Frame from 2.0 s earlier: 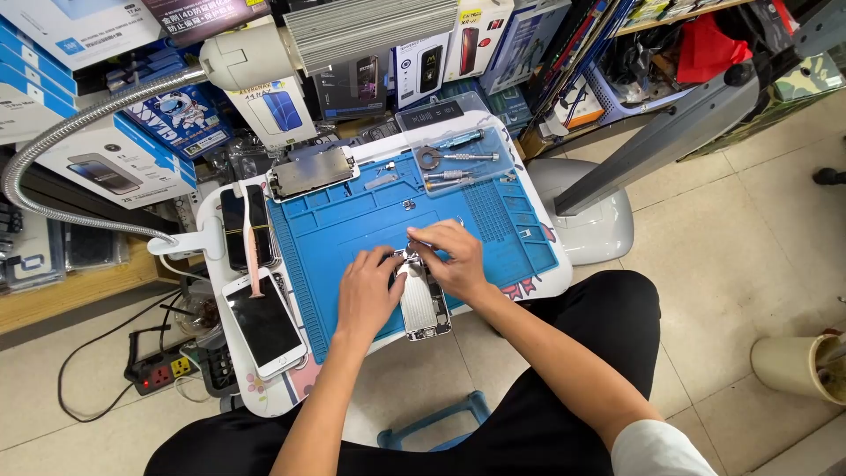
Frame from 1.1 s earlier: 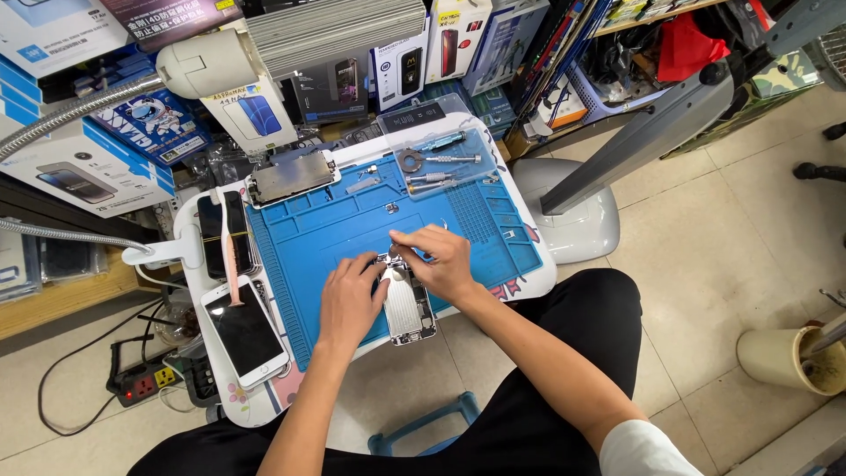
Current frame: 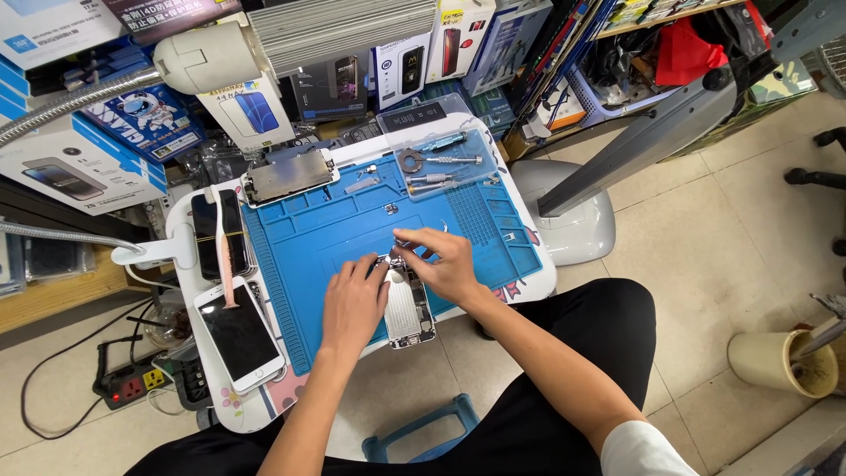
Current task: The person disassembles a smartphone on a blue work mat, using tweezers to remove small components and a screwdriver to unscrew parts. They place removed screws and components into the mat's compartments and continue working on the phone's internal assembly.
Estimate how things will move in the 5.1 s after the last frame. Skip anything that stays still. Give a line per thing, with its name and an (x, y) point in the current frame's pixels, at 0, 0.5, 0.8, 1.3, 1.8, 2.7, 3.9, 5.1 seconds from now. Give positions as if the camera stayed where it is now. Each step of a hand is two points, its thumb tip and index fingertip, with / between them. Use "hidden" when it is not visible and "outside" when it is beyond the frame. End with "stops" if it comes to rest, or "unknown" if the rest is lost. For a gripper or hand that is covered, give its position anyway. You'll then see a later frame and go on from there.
thick silver precision screwdriver: (399, 245) (438, 239) (434, 235) (423, 235) (436, 236) (403, 241) (391, 261) (394, 263)
right hand: (397, 247)/(391, 235) (437, 238)/(433, 229) (431, 237)/(429, 227) (422, 242)/(418, 225) (431, 238)/(430, 221) (406, 248)/(392, 237) (392, 268)/(388, 261) (392, 266)/(392, 263)

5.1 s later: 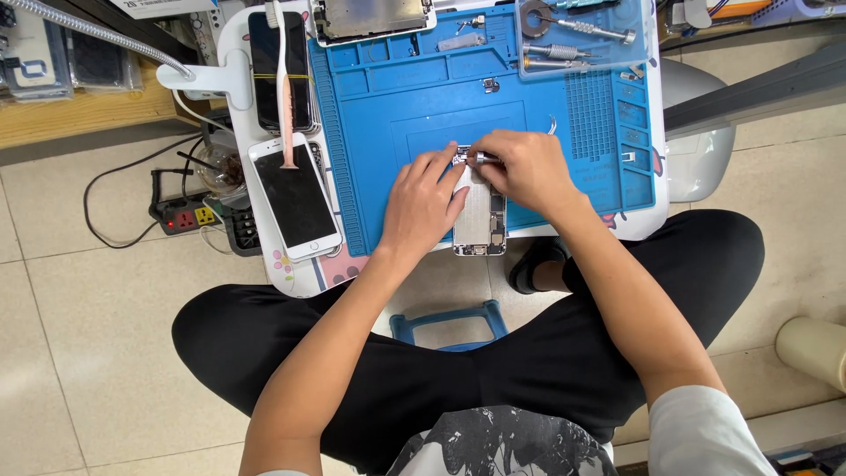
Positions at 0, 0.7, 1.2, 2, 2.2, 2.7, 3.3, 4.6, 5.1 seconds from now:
thick silver precision screwdriver: (480, 159) (584, 114) (573, 125) (598, 22) (589, 30) (579, 36) stops
curved metal tweezers: (551, 128) (551, 128) (551, 128) (551, 128) (551, 128) (551, 128) (543, 159) (459, 114) (454, 114)
left hand: (465, 189)/(461, 167) (467, 182)/(470, 157) (465, 176)/(466, 152) (431, 141)/(427, 120) (432, 138)/(427, 123) (431, 139)/(424, 121) (427, 144)/(422, 118) (427, 145)/(418, 127) (426, 144)/(419, 129)
right hand: (478, 162)/(480, 160) (585, 94)/(556, 106) (549, 121)/(560, 126) (590, 26)/(594, 15) (584, 35)/(585, 20) (584, 47)/(578, 34) (555, 145)/(550, 138) (446, 121)/(439, 114) (439, 119)/(432, 120)

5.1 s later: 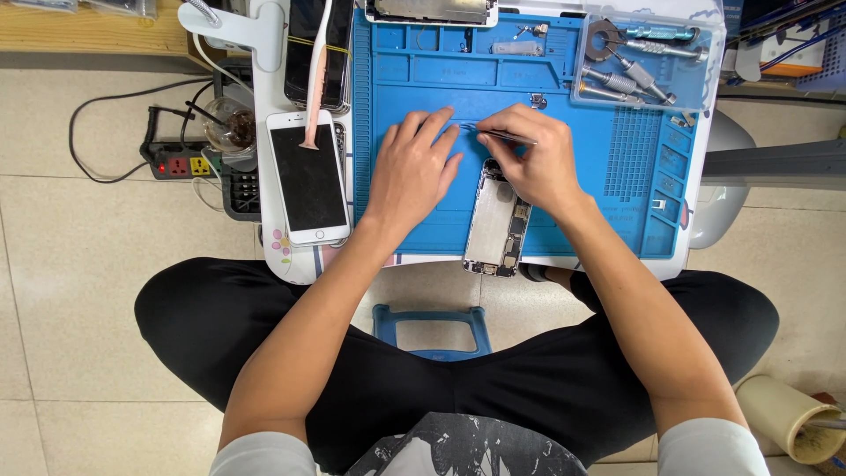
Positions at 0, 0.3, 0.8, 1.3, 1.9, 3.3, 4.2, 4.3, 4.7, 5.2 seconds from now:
curved metal tweezers: (504, 134) (502, 134) (505, 132) (535, 139) (543, 161) (556, 173) (561, 177) (561, 177) (566, 175) (563, 188)
left hand: (460, 152)/(455, 134) (460, 153)/(457, 133) (458, 154)/(457, 133) (479, 146)/(476, 133) (489, 149)/(493, 140) (493, 158)/(500, 151) (495, 159)/(505, 156) (494, 159)/(505, 156) (502, 167)/(509, 158) (488, 195)/(491, 157)
right hand: (481, 130)/(474, 130) (481, 132)/(475, 130) (485, 132)/(479, 130) (505, 139)/(500, 137) (506, 152)/(502, 156) (516, 162)/(515, 167) (524, 164)/(520, 172) (523, 164)/(519, 173) (529, 163)/(524, 169) (535, 183)/(534, 176)

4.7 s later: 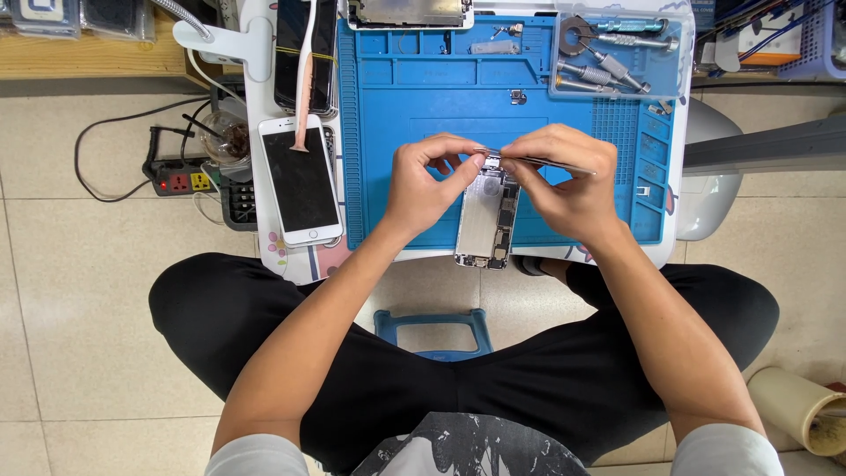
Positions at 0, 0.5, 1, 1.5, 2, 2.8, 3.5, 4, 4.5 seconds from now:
curved metal tweezers: (542, 161) (546, 176) (529, 170) (525, 169) (524, 169) (523, 170) (523, 171) (566, 179) (565, 178)
left hand: (482, 158)/(488, 149) (473, 189)/(474, 152) (475, 188)/(473, 158) (474, 187)/(472, 157) (473, 188)/(471, 158) (473, 188)/(481, 156) (472, 190)/(483, 163) (474, 189)/(481, 151) (480, 198)/(486, 170)
right hand: (505, 151)/(499, 156) (516, 173)/(514, 167) (501, 170)/(497, 165) (502, 168)/(496, 164) (499, 169)/(497, 164) (500, 168)/(497, 165) (502, 167)/(499, 164) (586, 159)/(581, 151) (589, 167)/(580, 156)

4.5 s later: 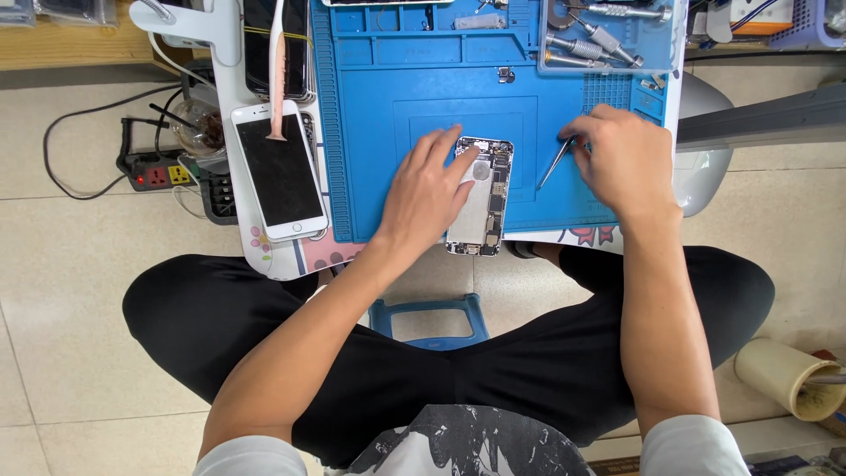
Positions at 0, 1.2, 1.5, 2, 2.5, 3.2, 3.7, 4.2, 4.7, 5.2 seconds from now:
thick silver precision screwdriver: (605, 40) (642, 22) (553, 106) (550, 96) (499, 122) (494, 125) (493, 126) (494, 135) hidden hidden
curved metal tweezers: (556, 160) (569, 141) stops
right hand: (580, 147)/(570, 136) (630, 26)/(640, 19) (547, 109)/(554, 106) (531, 105)/(535, 99) (484, 133)/(483, 121) (480, 136)/(479, 125) (479, 139)/(477, 125) (471, 137)/(479, 110) (467, 119)/(465, 126) (462, 119)/(465, 113)

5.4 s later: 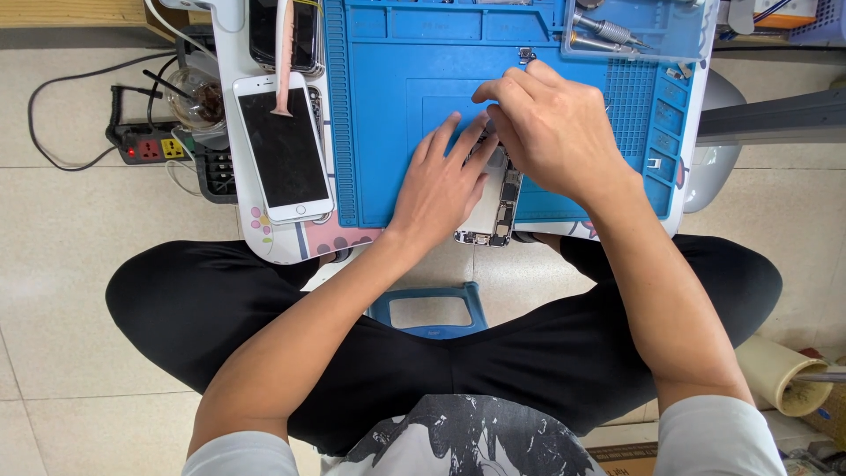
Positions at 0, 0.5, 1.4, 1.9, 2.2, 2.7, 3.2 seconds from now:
opened smartphone chassis: (488, 188) (492, 184) (496, 185) (497, 188) (505, 200) (517, 194) (517, 194)
left hand: (487, 174)/(497, 132) (487, 177)/(493, 134) (489, 174)/(492, 130) (484, 180)/(492, 137) (487, 186)/(499, 154) (485, 185)/(488, 224) (481, 245)/(522, 239)
right hand: (493, 103)/(486, 97) (512, 100)/(510, 92) (672, 23)/(668, 6) (668, 41)/(664, 10) (642, 140)/(610, 196) (525, 203)/(489, 199) (503, 282)/(466, 281)

